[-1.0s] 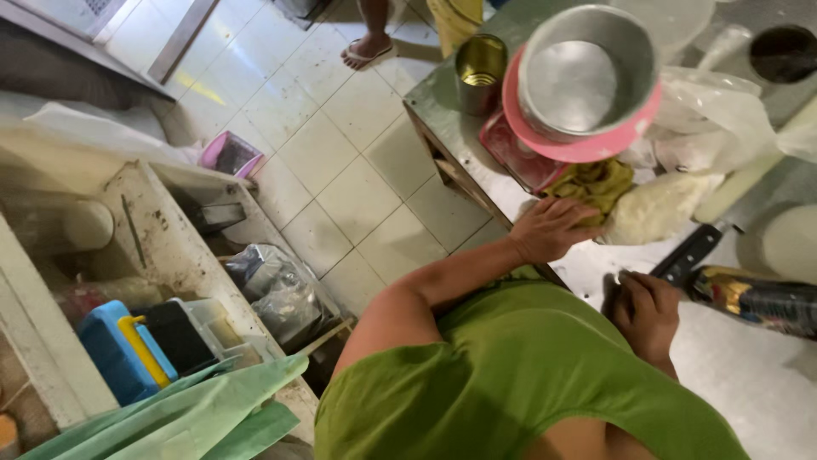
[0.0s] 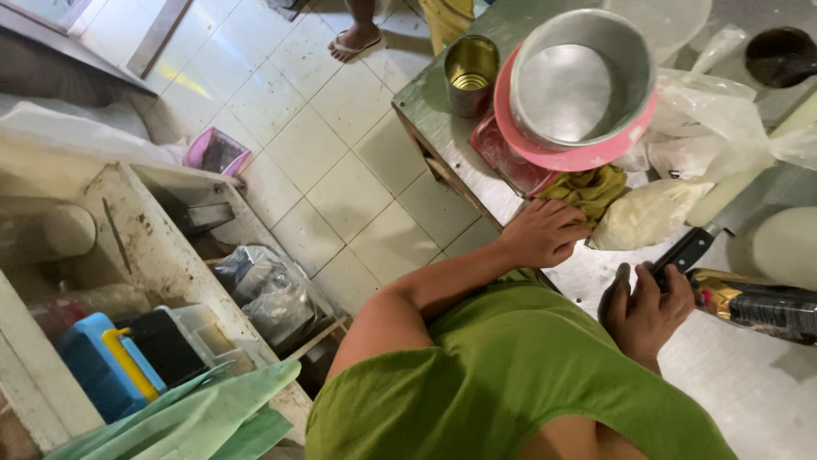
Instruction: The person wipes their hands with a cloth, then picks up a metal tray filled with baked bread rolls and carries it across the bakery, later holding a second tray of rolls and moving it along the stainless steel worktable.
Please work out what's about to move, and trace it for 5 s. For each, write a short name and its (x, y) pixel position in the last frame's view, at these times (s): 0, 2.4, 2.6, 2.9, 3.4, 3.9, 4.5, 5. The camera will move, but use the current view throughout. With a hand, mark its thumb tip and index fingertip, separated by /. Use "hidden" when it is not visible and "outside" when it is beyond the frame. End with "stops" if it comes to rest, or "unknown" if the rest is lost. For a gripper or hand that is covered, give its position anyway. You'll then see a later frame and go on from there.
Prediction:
left hand: (570, 244)/(585, 235) (682, 257)/(682, 256) (719, 373)/(742, 381) outside outside outside outside outside

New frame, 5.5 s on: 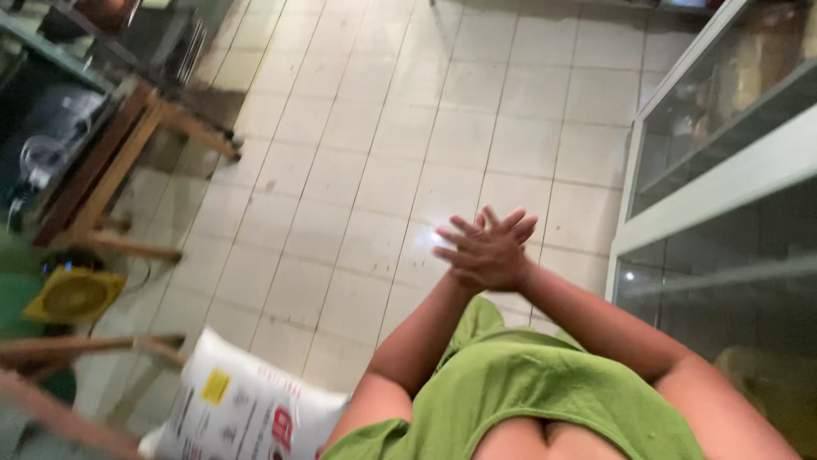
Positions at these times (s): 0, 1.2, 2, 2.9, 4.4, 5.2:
left hand: (473, 216)/(509, 203) outside outside outside outside outside
right hand: (459, 261)/(443, 237) outside outside outside outside outside

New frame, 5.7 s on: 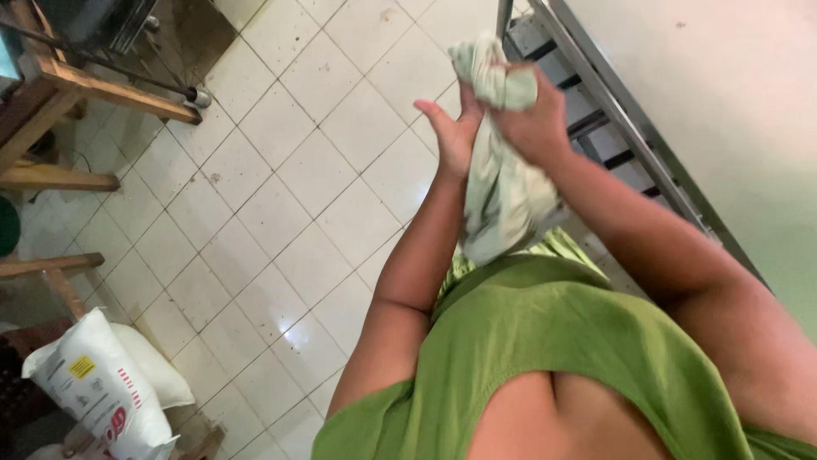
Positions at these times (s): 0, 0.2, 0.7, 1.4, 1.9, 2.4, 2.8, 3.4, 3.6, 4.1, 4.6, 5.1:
pale green cloth: (503, 156) (482, 180) (472, 154) (548, 135) (539, 120) (545, 131) (498, 150) (532, 112) (511, 121) (537, 112) (526, 136) (544, 119)
left hand: (405, 94)/(461, 47) (388, 85)/(459, 41) (416, 85)/(476, 46) (415, 116)/(477, 77) (430, 124)/(493, 69) (447, 182)/(485, 100) (507, 215)/(503, 100) (484, 138)/(496, 83) (498, 127)/(515, 84) (393, 111)/(449, 37) (405, 116)/(474, 35) (389, 97)/(457, 31)
right hand: (475, 122)/(486, 89) (473, 147)/(479, 117) (480, 166)/(482, 128) (550, 78)/(567, 54) (519, 85)/(535, 49) (527, 101)/(523, 58) (495, 143)/(485, 102) (518, 141)/(508, 107) (516, 131)/(502, 103) (530, 94)/(539, 50) (521, 138)/(522, 94) (521, 122)/(525, 71)

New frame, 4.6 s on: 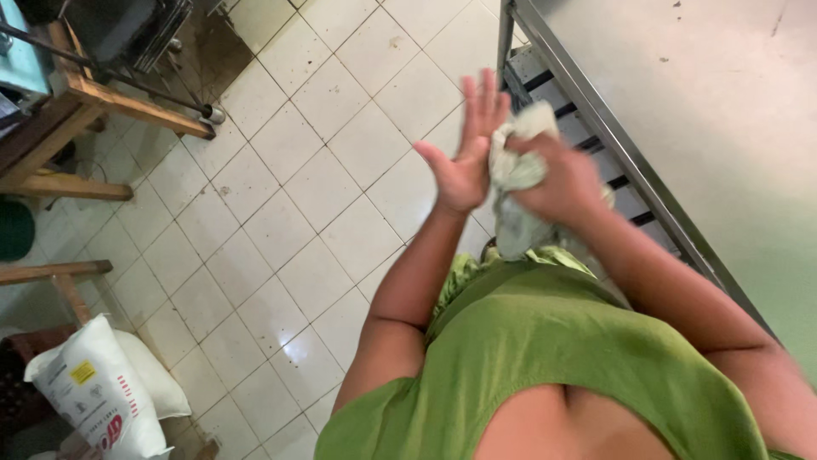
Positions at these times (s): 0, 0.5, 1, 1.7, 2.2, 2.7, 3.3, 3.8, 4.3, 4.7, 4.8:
pale green cloth: (521, 179) (537, 165) (502, 165) (462, 167) (469, 133) (534, 81) hidden hidden (556, 114) stops
left hand: (408, 154)/(475, 82) (394, 134)/(460, 78) (445, 152)/(481, 123) (439, 158)/(453, 117) (448, 100)/(455, 97) (586, 67)/(582, 68) (562, 128)/(558, 102) (578, 130)/(576, 96) (670, 197)/(686, 178) (736, 335)/(741, 337) (779, 290)/(810, 285)
right hand: (519, 176)/(521, 135) (519, 162)/(523, 116) (490, 163)/(498, 115) (427, 192)/(426, 112) (564, 259)/(556, 240) (613, 347)/(631, 345) (596, 373)/(608, 374) (619, 385)/(631, 385) (724, 425)/(741, 411) outside outside

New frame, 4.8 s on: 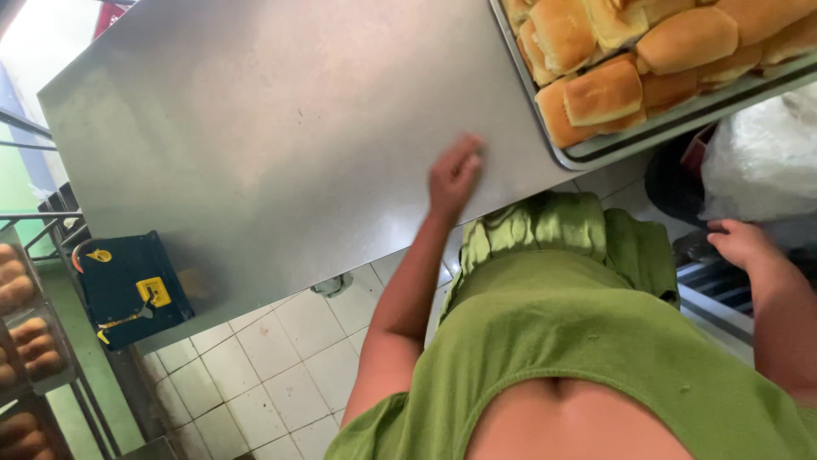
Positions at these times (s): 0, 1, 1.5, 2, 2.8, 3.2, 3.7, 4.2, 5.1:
metal tray of large rectangular bread rolls: (657, 57) (657, 57) outside outside outside outside outside outside outside
left hand: (487, 166)/(486, 144) (481, 130)/(489, 116) (490, 92)/(506, 102) (469, 105)/(483, 99) (456, 73)/(492, 47) (433, 15)/outside outside outside outside
right hand: (684, 227)/(687, 209) (759, 137)/(752, 127) outside outside outside outside outside outside outside

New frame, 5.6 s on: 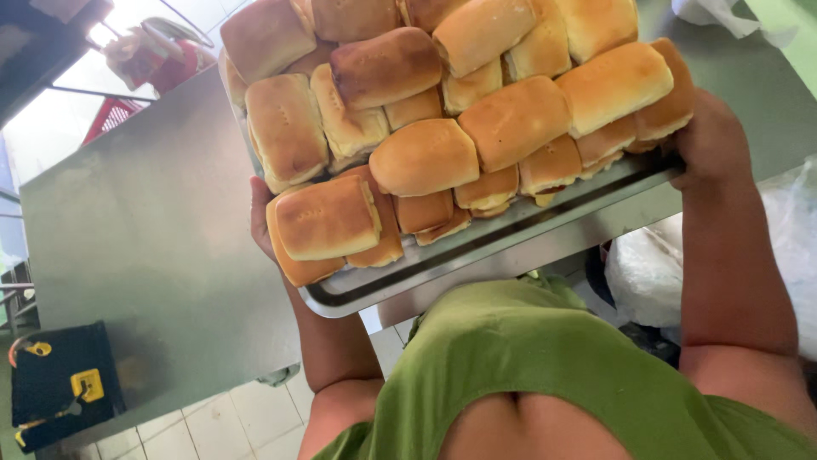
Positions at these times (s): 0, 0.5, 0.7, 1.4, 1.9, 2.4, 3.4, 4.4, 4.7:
metal tray of large rectangular bread rolls: (453, 115) (461, 106) (459, 115) (476, 133) (474, 132) (496, 111) (490, 123) (482, 120) (483, 117)
left hand: (253, 179)/(293, 142) (266, 185)/(304, 144) (269, 193)/(306, 150) (283, 212)/(322, 173) (284, 214)/(320, 169) (300, 196)/(337, 151) (301, 206)/(332, 159) (301, 210)/(324, 166) (298, 205)/(324, 158)
right hand: (669, 95)/(654, 105) (695, 56)/(671, 66) (693, 63)/(669, 64) (691, 91)/(668, 91) (698, 88)/(673, 89) (726, 67)/(698, 72) (710, 81)/(693, 81) (714, 58)/(681, 60) (717, 62)/(686, 65)

